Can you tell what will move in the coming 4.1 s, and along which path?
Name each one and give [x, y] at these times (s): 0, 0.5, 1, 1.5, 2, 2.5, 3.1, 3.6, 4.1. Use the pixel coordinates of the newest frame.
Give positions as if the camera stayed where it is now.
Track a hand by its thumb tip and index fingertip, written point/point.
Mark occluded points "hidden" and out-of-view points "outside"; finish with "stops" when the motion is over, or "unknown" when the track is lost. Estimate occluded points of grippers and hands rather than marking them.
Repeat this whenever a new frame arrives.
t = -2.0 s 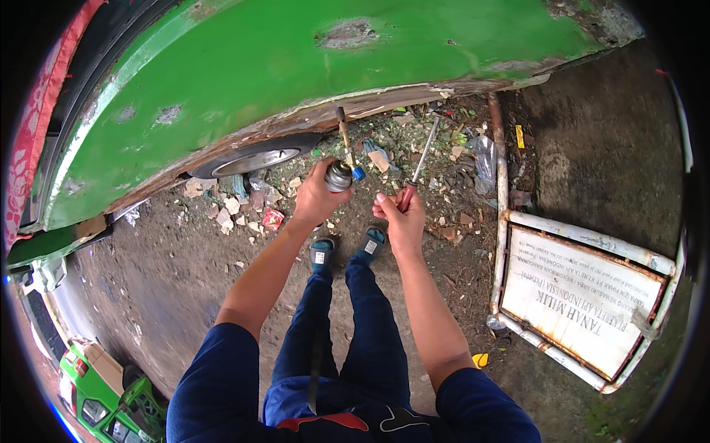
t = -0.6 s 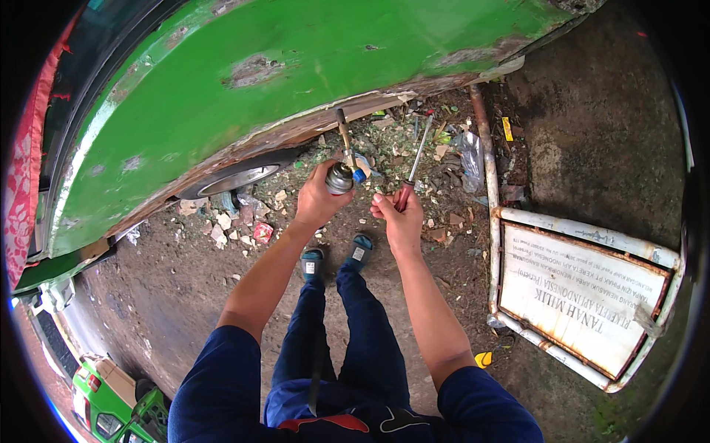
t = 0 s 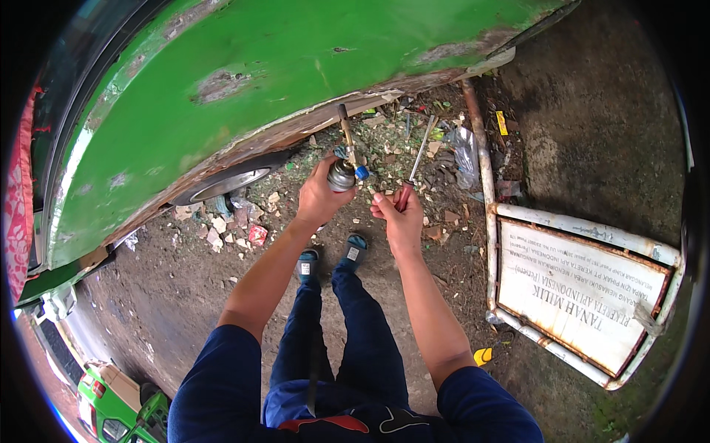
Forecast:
gas torch with canister and blue knob: [342, 175] [351, 171] [361, 169] [363, 166] [363, 165] [368, 164] [374, 159] [379, 156] [384, 157]
red-handled screwdriver: [412, 177] [423, 175] [431, 177] [435, 179] [435, 178] [438, 180] [444, 179] [448, 172] [454, 170]
left hand: [354, 191]/[336, 159] [363, 187]/[344, 155] [372, 185]/[354, 153] [375, 182]/[356, 150] [375, 181]/[356, 148] [378, 180]/[360, 147] [386, 176]/[368, 144] [389, 173]/[373, 141] [394, 174]/[379, 142]
right hand: [378, 194]/[392, 202] [386, 191]/[400, 199] [395, 195]/[409, 202] [400, 195]/[413, 203] [400, 194]/[413, 203] [403, 196]/[416, 205] [409, 193]/[421, 201] [414, 187]/[425, 195] [421, 185]/[431, 192]

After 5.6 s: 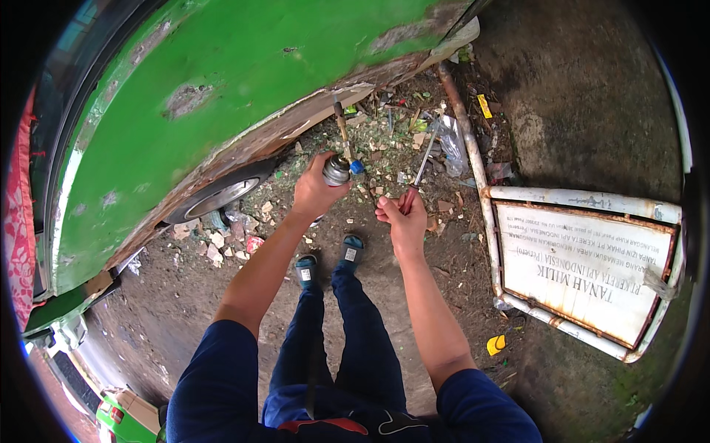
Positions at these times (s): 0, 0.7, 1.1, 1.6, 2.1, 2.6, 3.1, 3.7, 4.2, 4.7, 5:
gas torch with canister and blue knob: [336, 169] [299, 194] [284, 203] [275, 215] [280, 247] [270, 278] [267, 323] [280, 331] [261, 361] [182, 368] [151, 376]
red-handled screwdriver: [418, 177] [386, 186] [360, 189] [340, 199] [317, 219] [317, 256] [316, 300] [359, 302] [394, 338] [273, 355] [175, 353]
left hand: [348, 184]/[330, 154] [312, 207]/[294, 180] [295, 215]/[277, 189] [286, 227]/[269, 202] [286, 261]/[272, 235] [279, 291]/[262, 262] [282, 334]/[259, 309] [293, 345]/[263, 321] [281, 368]/[246, 352] [202, 373]/[170, 362] [162, 378]/[140, 371]
right hand: [384, 197]/[396, 204] [354, 207]/[369, 213] [329, 214]/[345, 220] [311, 224]/[327, 227] [300, 249]/[312, 247] [293, 282]/[310, 280] [291, 329]/[313, 327] [315, 338]/[318, 318] [392, 364]/[389, 360] [296, 378]/[285, 370] [199, 373]/[194, 366]

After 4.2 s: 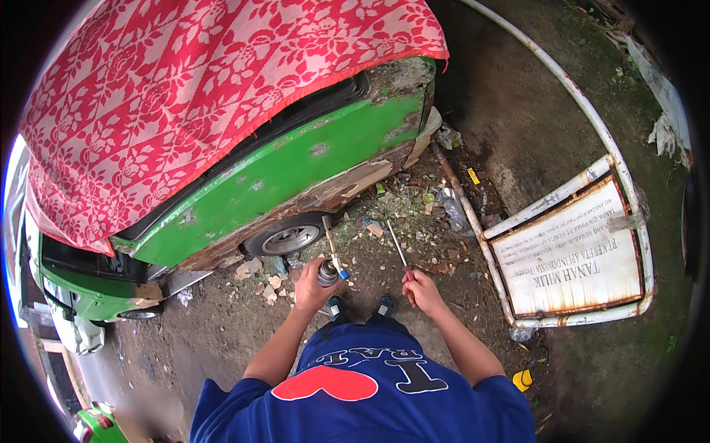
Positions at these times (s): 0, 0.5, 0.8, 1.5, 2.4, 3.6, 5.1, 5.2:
gas torch with canister and blue knob: [328, 271] [247, 305] [197, 332] [153, 336] [122, 307] [134, 258] [135, 272] [135, 272]
red-handled screwdriver: [404, 261] [335, 272] [261, 282] [177, 284] [144, 275] [170, 255] [163, 261] [163, 261]
left hand: [338, 282]/[323, 260] [272, 307]/[250, 292] [221, 328]/[202, 318] [171, 329]/[159, 333] [137, 306]/[130, 303] [146, 261]/[143, 257] [149, 278]/[143, 271] [149, 278]/[143, 271]
right hand: [405, 283]/[403, 282] [346, 293]/[339, 290] [274, 299]/[269, 298] [185, 287]/[185, 290] [147, 279]/[148, 282] [169, 266]/[171, 264] [163, 271]/[164, 269] [163, 271]/[164, 269]

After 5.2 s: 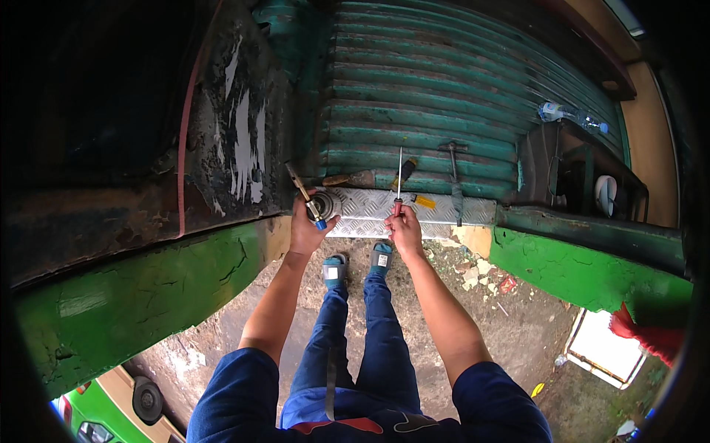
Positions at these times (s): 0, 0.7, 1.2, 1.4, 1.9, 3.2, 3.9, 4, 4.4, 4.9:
red-handled screwdriver: [398, 193] [398, 190] [399, 190] [398, 190] [400, 191] [448, 197] [440, 211] [440, 213] [432, 210] [413, 201]
left hand: [336, 218]/[313, 191] [329, 208]/[302, 186] [332, 213]/[303, 192] [329, 212]/[299, 191] [332, 219]/[299, 196] [389, 190]/[384, 183] [434, 215]/[442, 209] [434, 216]/[436, 212] [430, 214]/[427, 210] [408, 208]/[408, 203]
right hand: [393, 217]/[392, 211] [394, 214]/[391, 208] [394, 213]/[391, 206] [393, 214]/[391, 208] [395, 215]/[393, 209] [442, 218]/[443, 207] [451, 216]/[451, 209] [451, 213]/[454, 203] [448, 205]/[450, 200] [450, 196]/[456, 191]

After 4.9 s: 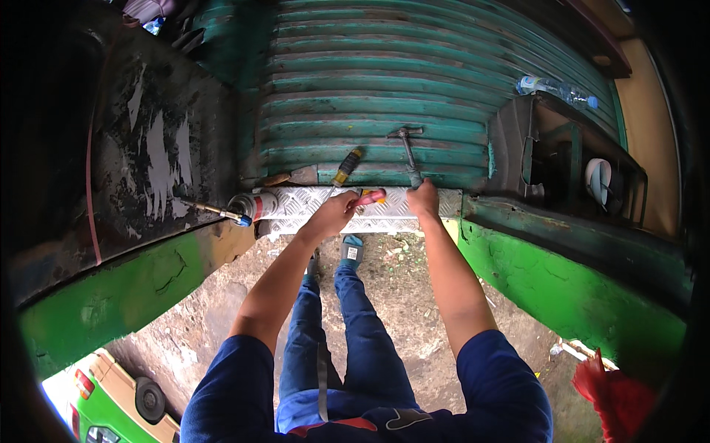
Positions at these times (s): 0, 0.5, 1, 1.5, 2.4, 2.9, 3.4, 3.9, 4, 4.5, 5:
red-handled screwdriver: [362, 200] [311, 269] [396, 375] [534, 388] [605, 331] [622, 305] [625, 279] [621, 263] stops
hammer with gray-green handle: [413, 166] [440, 261] [484, 425] outside [600, 377] [620, 338] [637, 314] [631, 300] [631, 298] [638, 289] [630, 297]
left hand: [356, 209]/[357, 202] [316, 267]/[316, 265] [399, 376]/[404, 380] [534, 389]/[537, 388] [602, 336]/[604, 334] [620, 305]/[624, 305] [623, 280]/[627, 279] [620, 264]/[623, 262] stops
right hand: [410, 192]/[419, 185] [428, 277]/[431, 278] [466, 423]/[479, 410] [500, 442]/[506, 437] [588, 377]/[588, 377] [610, 342]/[609, 340] [627, 320]/[626, 318] [622, 308]/[621, 305] [622, 305]/[621, 302] [630, 295]/[630, 289] [621, 304]/[622, 298]

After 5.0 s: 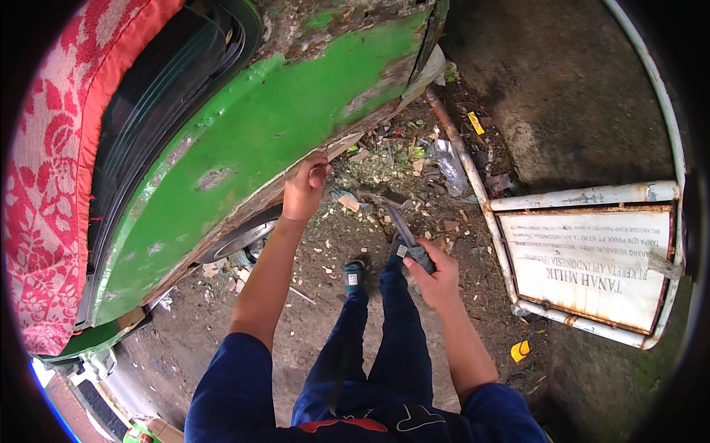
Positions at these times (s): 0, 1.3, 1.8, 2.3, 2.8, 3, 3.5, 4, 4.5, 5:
red-handled screwdriver: [318, 172] [328, 185] [310, 191] [309, 197] [311, 183] [307, 176] [299, 165] [289, 192] [319, 179] [316, 156]
hammer with gray-green handle: [406, 235] [377, 226] [411, 236] [392, 242] [353, 234] [353, 226] [338, 208] [405, 219] [389, 227] [357, 200]
left hand: [328, 170]/[323, 162] [331, 185]/[333, 175] [320, 191]/[315, 183] [314, 201]/[314, 190] [312, 190]/[315, 172] [306, 185]/[310, 168] [304, 164]/[305, 156] [302, 182]/[299, 177] [319, 177]/[322, 166] [319, 163]/[321, 150]
right hand: [406, 262]/[414, 242] [386, 253]/[388, 227] [411, 265]/[418, 242] [396, 268]/[402, 245] [377, 263]/[363, 237] [378, 256]/[364, 229] [366, 241]/[356, 213] [406, 254]/[415, 226] [395, 263]/[399, 234] [379, 237]/[375, 205]

